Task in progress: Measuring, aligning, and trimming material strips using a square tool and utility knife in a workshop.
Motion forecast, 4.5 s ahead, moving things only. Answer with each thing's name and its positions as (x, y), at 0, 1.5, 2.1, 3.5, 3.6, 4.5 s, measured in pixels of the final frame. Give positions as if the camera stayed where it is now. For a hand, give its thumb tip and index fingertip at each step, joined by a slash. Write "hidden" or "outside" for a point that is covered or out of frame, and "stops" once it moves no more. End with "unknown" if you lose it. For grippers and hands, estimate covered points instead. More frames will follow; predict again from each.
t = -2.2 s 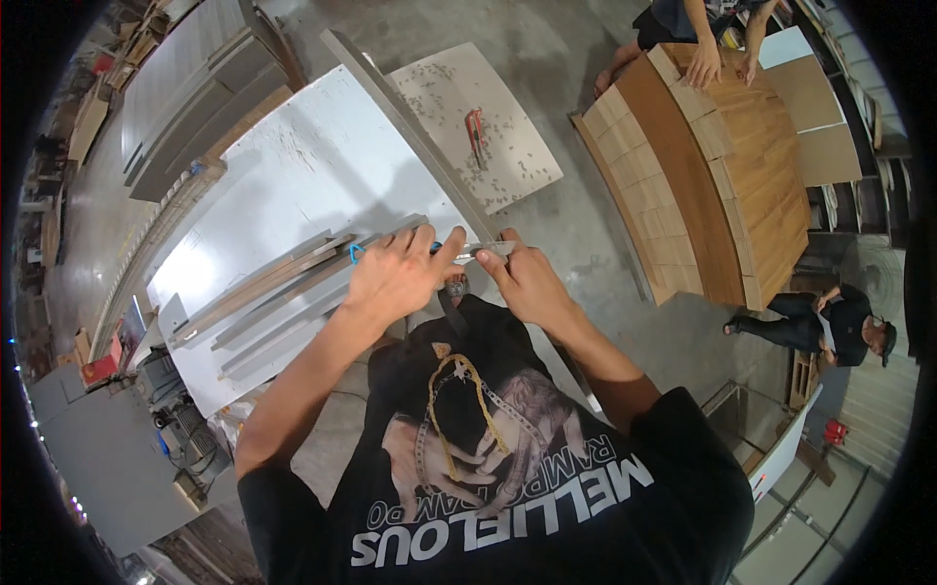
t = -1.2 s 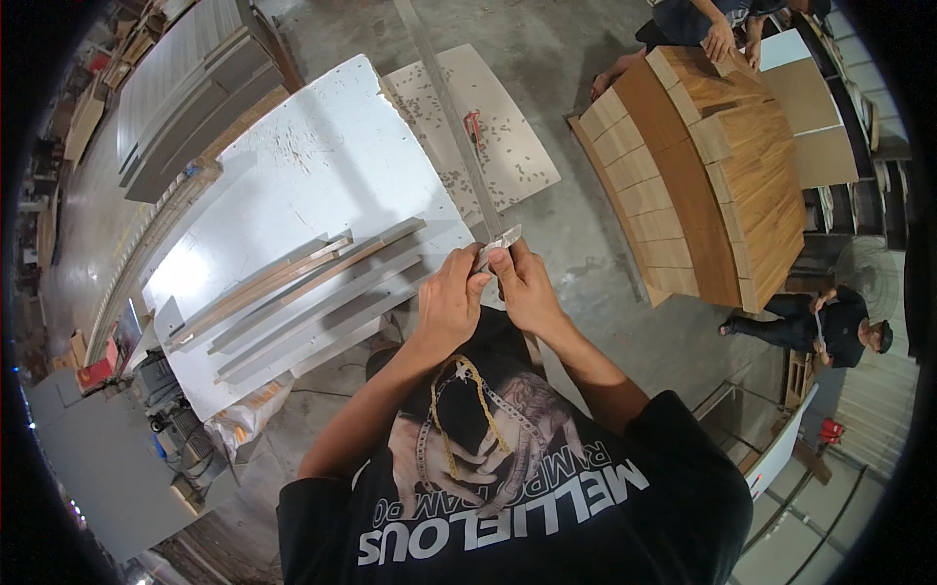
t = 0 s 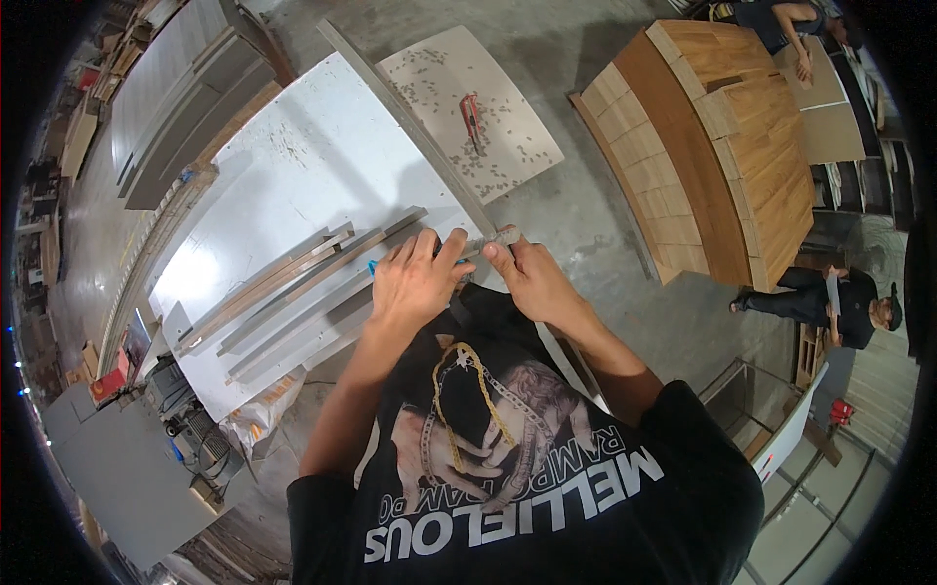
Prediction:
blue utility knife: (451, 253) (300, 167) stops
long gray laminated strip: (489, 237) (511, 260) (472, 267) (483, 269) (494, 262) (479, 266)
left hand: (470, 266)/(457, 236) (463, 242)/(445, 227) (457, 278)/(447, 276) (429, 291)/(420, 296) (373, 294)/(368, 301) (398, 268)/(382, 263)
right hand: (486, 248)/(499, 257) (494, 291)/(522, 265) (482, 293)/(492, 269) (486, 288)/(483, 257) (508, 279)/(504, 254) (490, 281)/(488, 247)

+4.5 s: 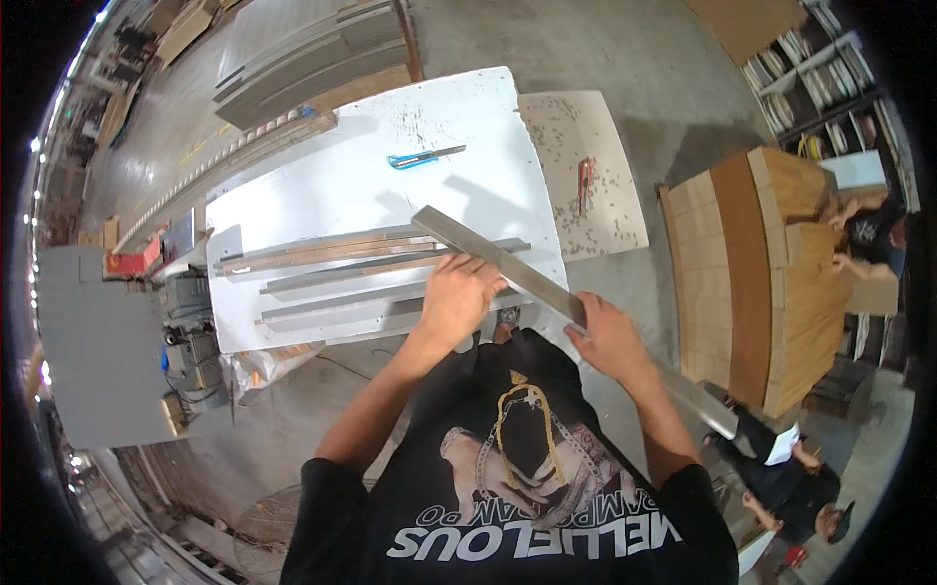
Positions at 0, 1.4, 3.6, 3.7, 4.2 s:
long gray laminated strip: (574, 310) (603, 271) (397, 283) (389, 288) (382, 300)
left hand: (506, 286)/(490, 275) (253, 345)/(260, 343) (301, 314)/(301, 305) (301, 311)/(303, 306) (280, 294)/(273, 289)
right hand: (573, 326)/(583, 297) (587, 241)/(589, 241) (414, 290)/(412, 282) (442, 274)/(442, 262) (548, 238)/(560, 243)

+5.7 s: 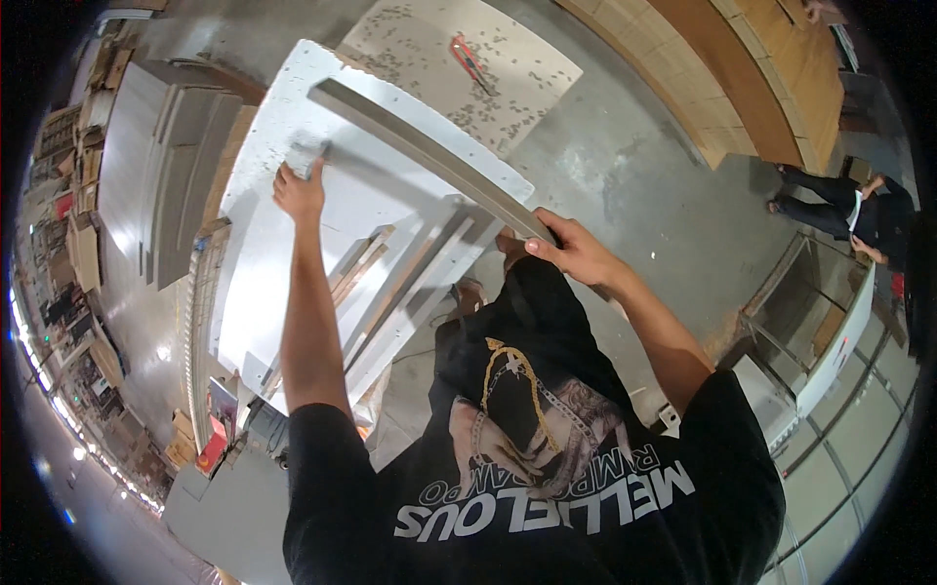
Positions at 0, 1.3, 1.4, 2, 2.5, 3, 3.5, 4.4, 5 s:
blue utility knife: (305, 170) (435, 299) (429, 307) (418, 320) (404, 336) (410, 329) (414, 319) (414, 327) (406, 328)
long gray laminated strip: (534, 230) (397, 333) (395, 339) (380, 360) (359, 378) (366, 383) (361, 371) (375, 366) (384, 363)
left hand: (318, 161)/(284, 163) (415, 347)/(391, 311) (409, 357)/(384, 320) (397, 373)/(377, 339) (383, 400)/(363, 356) (393, 384)/(366, 355) (396, 378)/(376, 338) (398, 381)/(374, 353) (398, 369)/(371, 353)
right hand: (526, 245)/(519, 220) (405, 309)/(383, 281) (408, 316)/(383, 292) (383, 345)/(371, 297) (380, 374)/(354, 315) (380, 372)/(354, 313) (386, 366)/(354, 309) (387, 356)/(362, 302) (412, 369)/(372, 298)

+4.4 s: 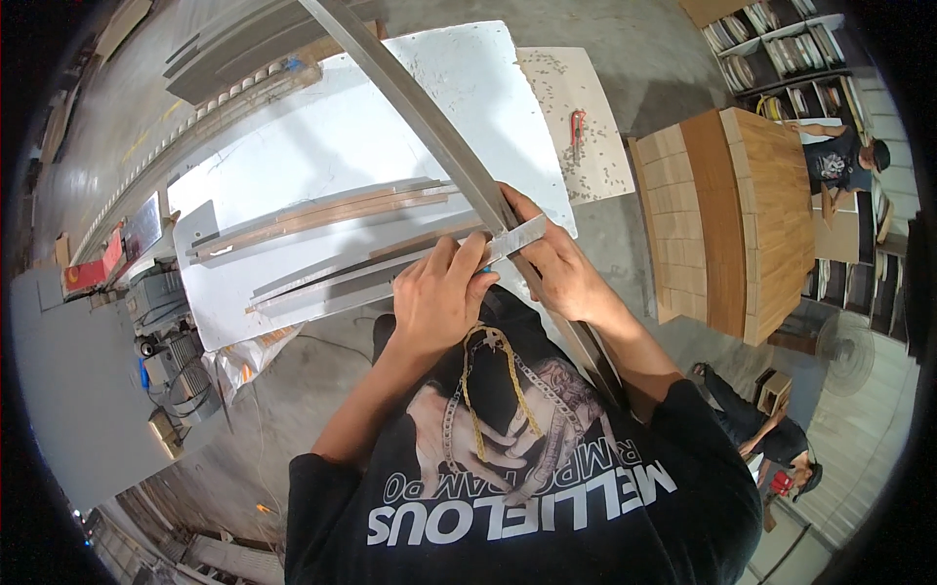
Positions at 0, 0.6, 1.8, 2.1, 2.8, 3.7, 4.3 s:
blue utility knife: (488, 253) (466, 255) (507, 258) (508, 253) (520, 243) (505, 242) (518, 230)
long gray laminated strip: (508, 234) (505, 242) (515, 241) (523, 244) (530, 232) (536, 244) (546, 231)
left hand: (498, 270)/(480, 236) (473, 271)/(472, 236) (506, 280)/(499, 250) (508, 272)/(490, 240) (512, 259)/(506, 246) (506, 263)/(500, 234) (512, 244)/(500, 223)
right hand: (519, 235)/(505, 188) (507, 270)/(511, 192) (522, 271)/(522, 198) (527, 259)/(530, 194) (532, 255)/(541, 199) (536, 257)/(525, 235) (546, 246)/(551, 212)

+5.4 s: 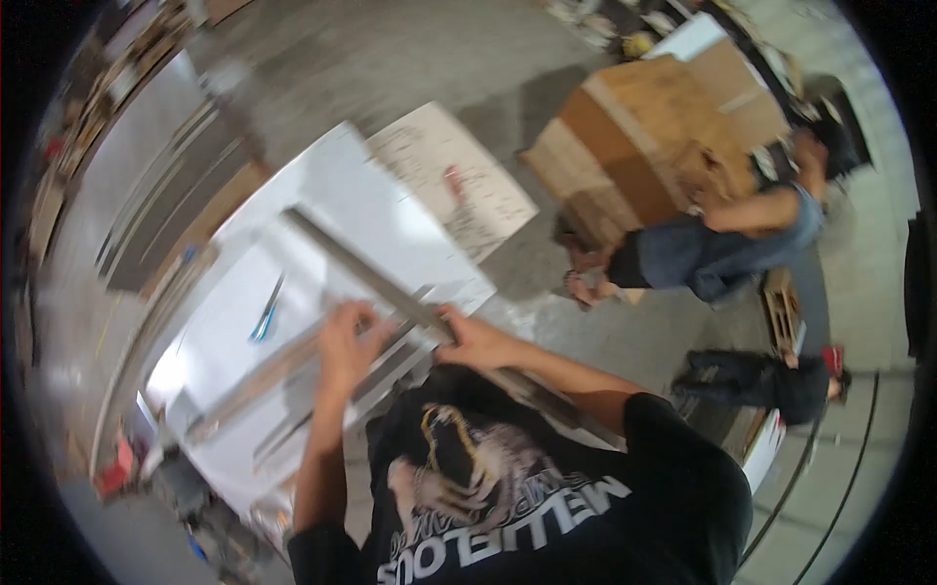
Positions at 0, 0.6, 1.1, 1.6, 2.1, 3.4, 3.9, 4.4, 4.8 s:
long gray laminated strip: (447, 333) (426, 362) (413, 372) (412, 347) (410, 330) (437, 307) (454, 322) (552, 339) (546, 254)
thin gray film ribbon: hidden hidden hidden hidden hidden (391, 288) (313, 283) hidden (266, 535)
left hand: (387, 323)/(369, 319) (393, 364)/(379, 367) (373, 375)/(371, 373) (404, 354)/(388, 362) (354, 364)/(346, 377) (430, 309)/(415, 305) (236, 273)/(245, 274) unknown
right hand: (439, 357)/(437, 316) (416, 380)/(404, 333) (399, 392)/(386, 349) (412, 368)/(402, 333) (416, 338)/(404, 319) (422, 322)/(414, 291) (441, 334)/(436, 315) (534, 344)/(544, 338) (535, 259)/(528, 250)

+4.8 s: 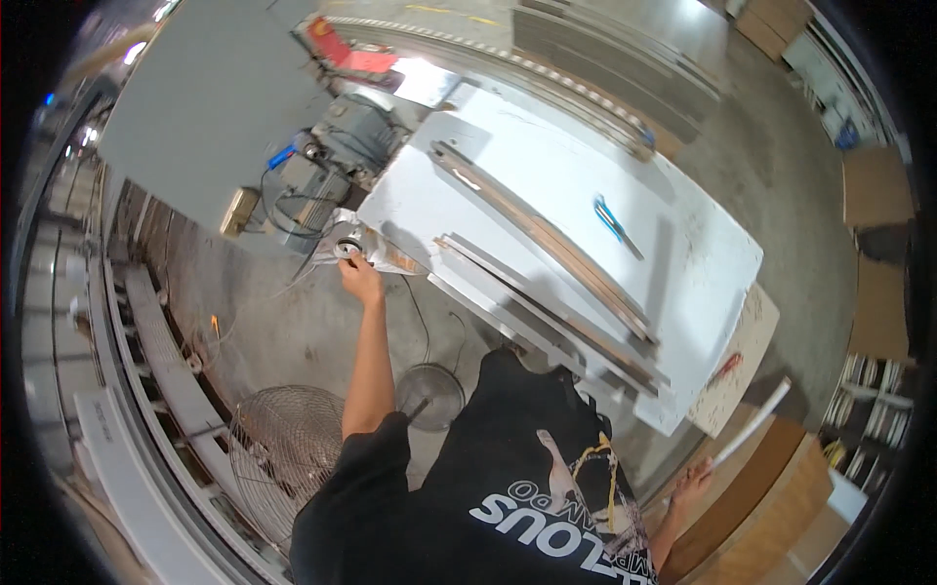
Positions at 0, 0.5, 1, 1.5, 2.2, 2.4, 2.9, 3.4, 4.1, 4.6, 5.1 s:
blue utility knife: (615, 225) (615, 225) (615, 225) (615, 225) (615, 225) (605, 221) (684, 359) (679, 391) (686, 397) (686, 388) (681, 382)
long gray laminated strip: (706, 469) (769, 463) (742, 487) (676, 441) (670, 474) (670, 485) (670, 465) (672, 443) (669, 445) (677, 450) (670, 455)
left hand: (350, 248)/(351, 256) (381, 241)/(376, 240) (639, 408)/(662, 348) (627, 354)/(643, 350) (635, 240)/(645, 211) (595, 230)/(609, 211) (676, 364)/(683, 346) (670, 405)/(698, 383) (678, 410)/(690, 383) (675, 402)/(700, 382) (666, 390)/(694, 384)
right hand: (703, 463)/(705, 454) (779, 451)/(769, 447) unknown

